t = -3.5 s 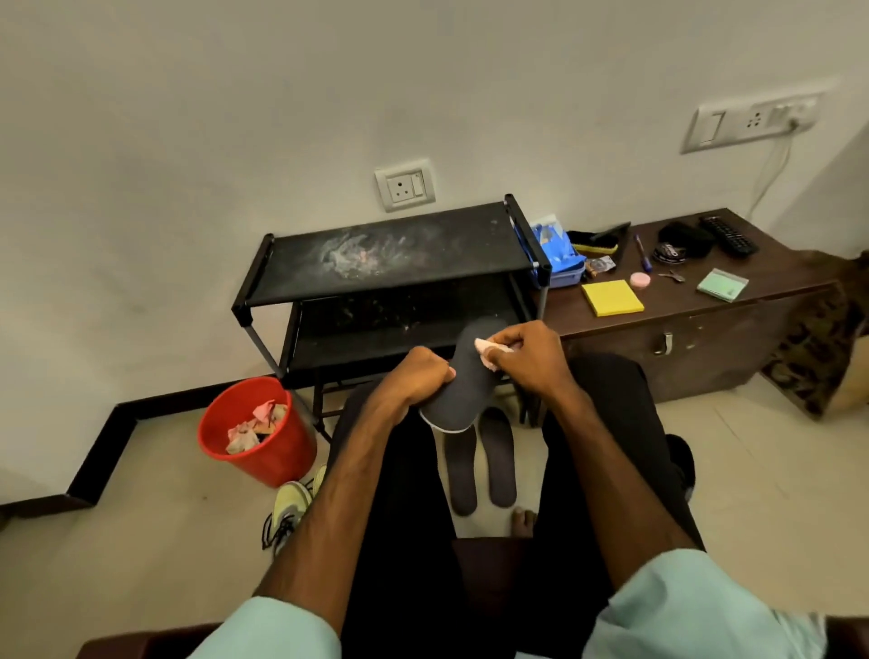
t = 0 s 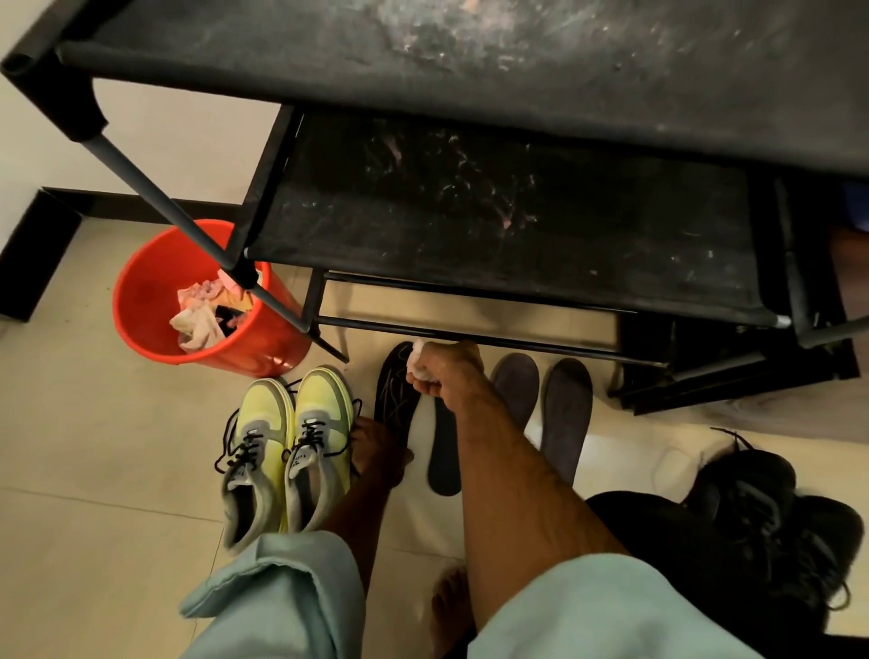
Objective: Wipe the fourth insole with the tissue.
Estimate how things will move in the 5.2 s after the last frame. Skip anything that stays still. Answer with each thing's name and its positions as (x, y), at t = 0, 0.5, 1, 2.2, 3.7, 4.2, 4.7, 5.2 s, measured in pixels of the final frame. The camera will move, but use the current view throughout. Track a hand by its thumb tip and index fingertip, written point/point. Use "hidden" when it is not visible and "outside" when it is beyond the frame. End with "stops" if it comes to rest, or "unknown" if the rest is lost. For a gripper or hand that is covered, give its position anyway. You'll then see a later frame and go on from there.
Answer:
crumpled white tissue: (417, 361) (417, 356) (398, 397) hidden (697, 10) outside outside (577, 7)
black insole with chalk scribbles: (395, 397) (396, 404) (373, 410) hidden (726, 25) (722, 19) (708, 40) (725, 35)
left hand: (413, 457)/(358, 427) (415, 438)/(393, 429) (346, 397)/(340, 418) unknown
right hand: (412, 347)/(410, 368) (408, 343)/(417, 364) (399, 395)/(399, 422) unknown

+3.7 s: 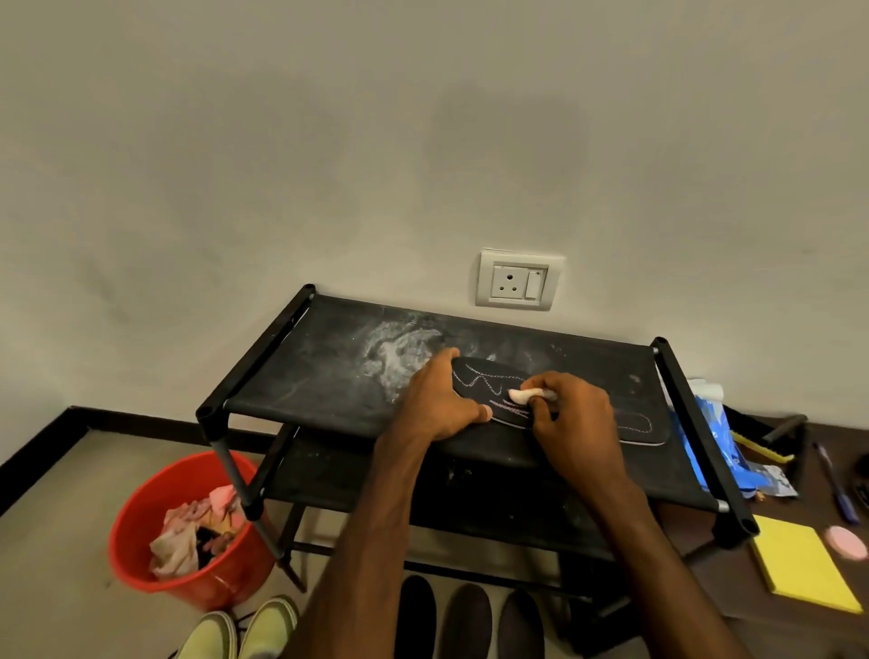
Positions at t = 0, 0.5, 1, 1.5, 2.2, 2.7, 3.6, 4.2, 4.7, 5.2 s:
crumpled white tissue: (530, 395) (512, 377) (478, 383) (476, 390) (478, 379) (480, 392) (490, 378) (475, 386) (479, 392) (513, 366)
black insole with chalk scribbles: (543, 404) (538, 405) (535, 411) (540, 412) (544, 416) (533, 424) (537, 416) (543, 417) stops
left hand: (492, 417)/(454, 351) (498, 430)/(462, 364) (499, 429)/(467, 374) (497, 428)/(471, 373) (496, 427)/(462, 368) (497, 427)/(453, 365) (496, 426)/(464, 368) (498, 429)/(456, 368) (498, 427)/(468, 364) (516, 429)/(487, 364)
right hand: (539, 401)/(523, 389) (520, 380)/(506, 369) (469, 384)/(455, 374) (473, 396)/(449, 391) (466, 382)/(447, 372) (471, 407)/(445, 399) (484, 383)/(465, 377) (465, 393)/(441, 388) (467, 401)/(448, 398) (499, 369)/(487, 362)

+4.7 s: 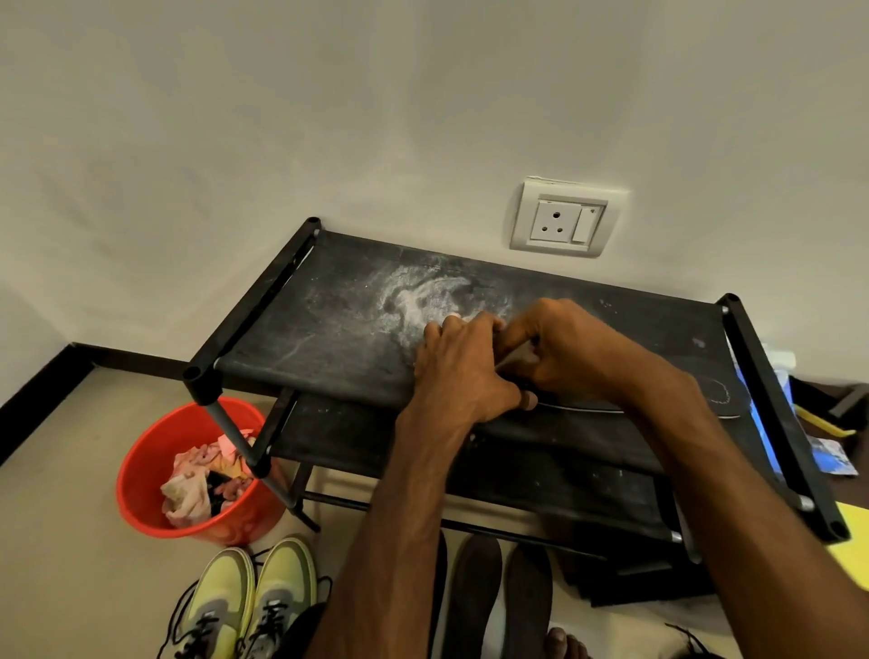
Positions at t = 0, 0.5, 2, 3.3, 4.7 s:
crumpled white tissue: (516, 356) (558, 326) (558, 363) (565, 329) (550, 349)
left hand: (536, 398)/(501, 320) (559, 401)/(524, 321) (558, 402)/(522, 326) (553, 402)/(519, 322) (566, 424)/(537, 336)
right hand: (501, 365)/(478, 362) (540, 328)/(526, 320) (544, 372)/(534, 362) (552, 331)/(539, 326) (553, 353)/(530, 341)

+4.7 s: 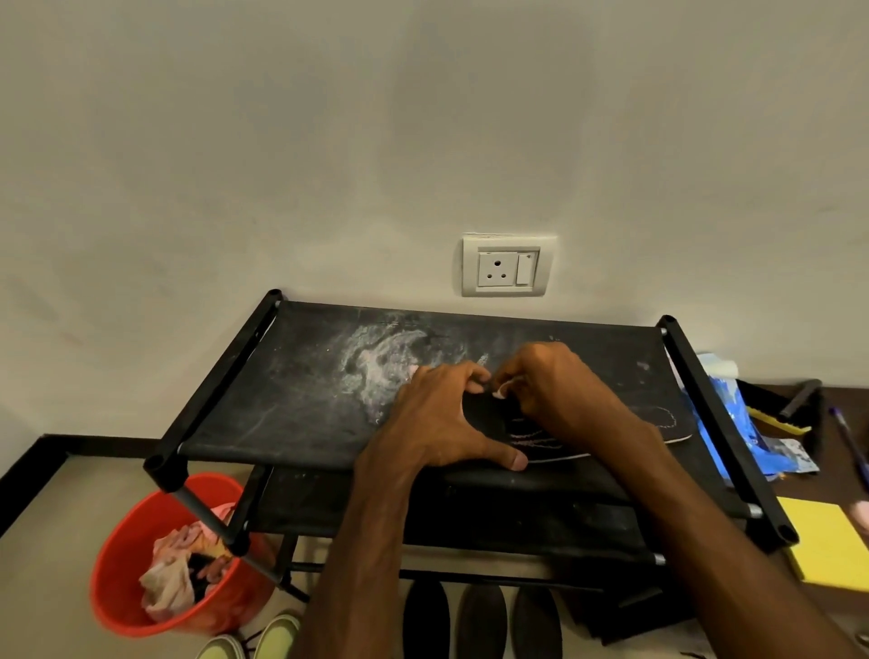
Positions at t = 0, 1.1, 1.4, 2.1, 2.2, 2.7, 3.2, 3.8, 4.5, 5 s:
crumpled white tissue: (506, 389) (521, 406) (537, 429) (529, 414) (522, 408) (528, 418) (562, 379) (536, 395) (534, 395) (554, 421)
left hand: (523, 463)/(492, 378) (516, 455)/(490, 378) (514, 465)/(494, 384) (518, 464)/(494, 384) (518, 464)/(495, 387) (517, 465)/(495, 384) (537, 457)/(508, 377) stops
right hand: (510, 392)/(487, 384) (512, 409)/(496, 404) (528, 441)/(507, 440) (517, 423)/(502, 418) (510, 419)/(497, 410) (517, 427)/(504, 422) (548, 380)/(538, 378) (531, 404)/(517, 404) (527, 403)/(513, 403) (545, 436)/(529, 436)

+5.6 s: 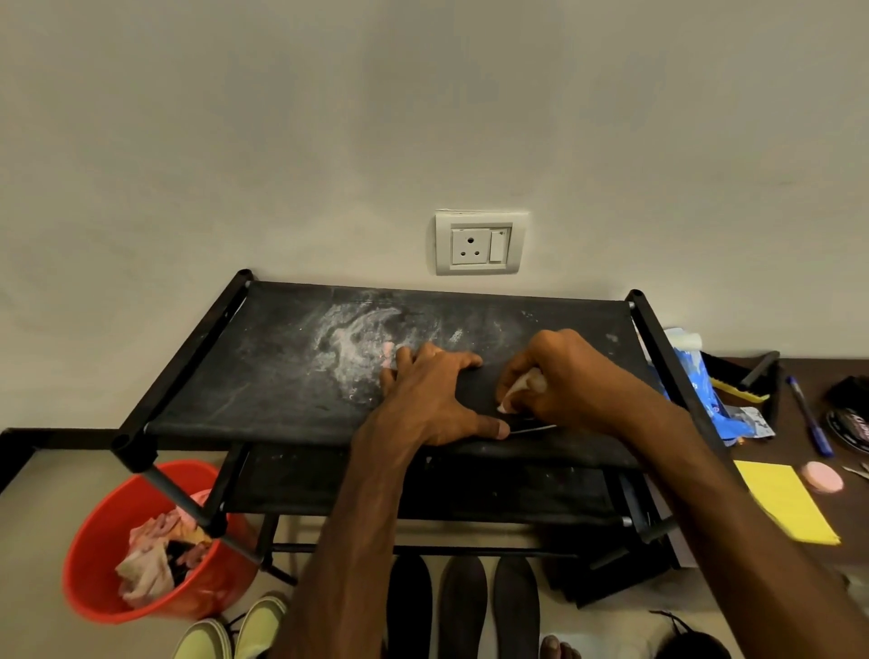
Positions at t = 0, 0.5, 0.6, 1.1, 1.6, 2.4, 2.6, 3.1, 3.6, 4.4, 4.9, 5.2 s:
crumpled white tissue: (523, 387) (510, 377) (497, 374) (503, 366) (552, 341) (519, 374) (506, 365) (515, 377) (527, 394) (538, 355) (575, 340) (599, 337)
black insole with chalk scribbles: (521, 408) (520, 406) (518, 404) (521, 402) (518, 395) (523, 402) (519, 403) (520, 405) (520, 408) (521, 400) (509, 389) (492, 392)
left hand: (509, 427)/(482, 355) (512, 429)/(490, 364) (512, 430)/(492, 378) (512, 430)/(489, 361) (497, 429)/(467, 354) (520, 434)/(493, 362) (517, 435)/(494, 364) (517, 434)/(491, 362) (517, 434)/(491, 360) (518, 434)/(491, 362) (525, 420)/(485, 338) (512, 424)/(488, 358)
right hand: (511, 406)/(499, 402) (501, 392)/(486, 391) (493, 388)/(476, 385) (492, 380)/(481, 374) (532, 346)/(525, 338) (511, 386)/(495, 385) (503, 373)/(488, 373) (511, 389)/(495, 388) (519, 407)/(503, 406) (520, 362)/(514, 357) (562, 339)/(552, 336) (593, 333)/(580, 329)

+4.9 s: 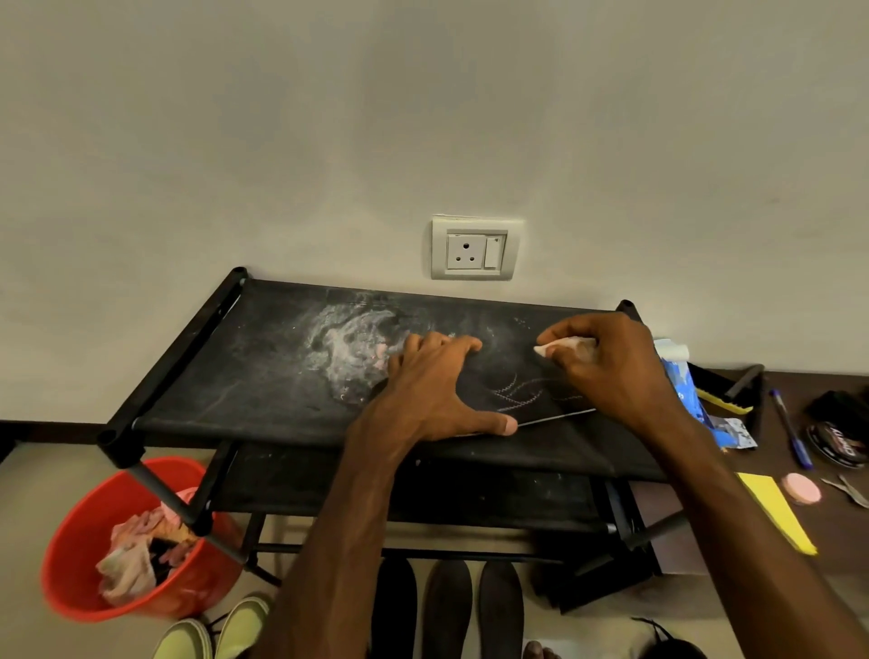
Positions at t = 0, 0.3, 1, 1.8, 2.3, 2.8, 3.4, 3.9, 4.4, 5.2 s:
crumpled white tissue: (565, 348) (589, 346) (590, 402) (580, 365) (573, 379) (565, 379) (557, 369) (560, 408) (598, 353) (546, 389)
black insole with chalk scribbles: (500, 394) (482, 397) (474, 397) (473, 399) (475, 400) (475, 400) (474, 399) (473, 399) (474, 397) (467, 399)
left hand: (514, 425)/(478, 343) (501, 429)/(480, 362) (487, 431)/(481, 362) stops
right hand: (553, 347)/(543, 343) (583, 341)/(570, 337) (579, 406)/(577, 410) (568, 372)/(562, 373) (557, 388)/(555, 386) (553, 387)/(545, 385) (544, 376)/(536, 372) (544, 426)/(537, 421) (583, 351)/(578, 347) (543, 395)/(528, 393)

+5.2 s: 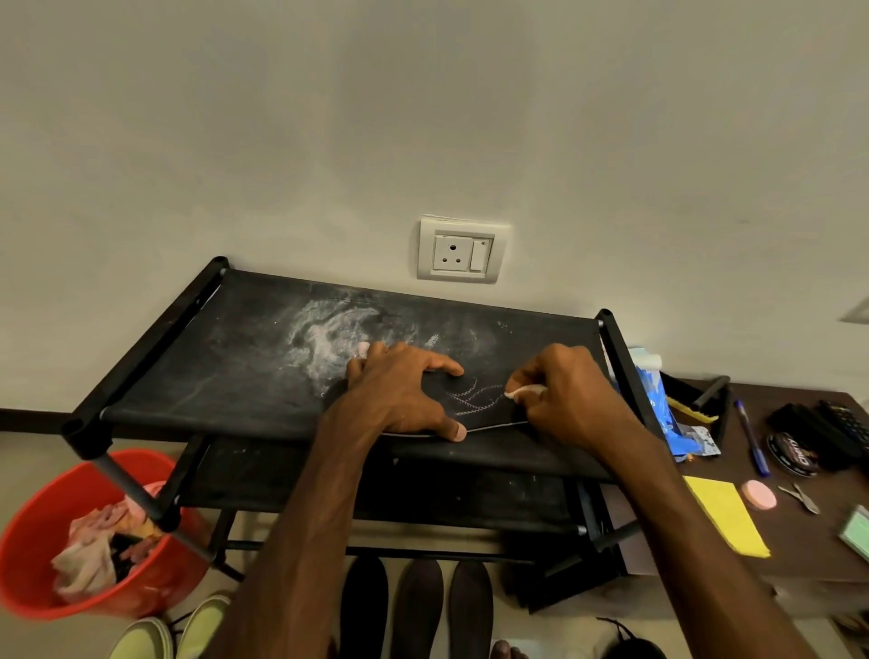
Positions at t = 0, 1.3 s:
crumpled white tissue: (525, 393) (523, 374)
right hand: (522, 399)/(508, 396) (513, 376)/(504, 376)

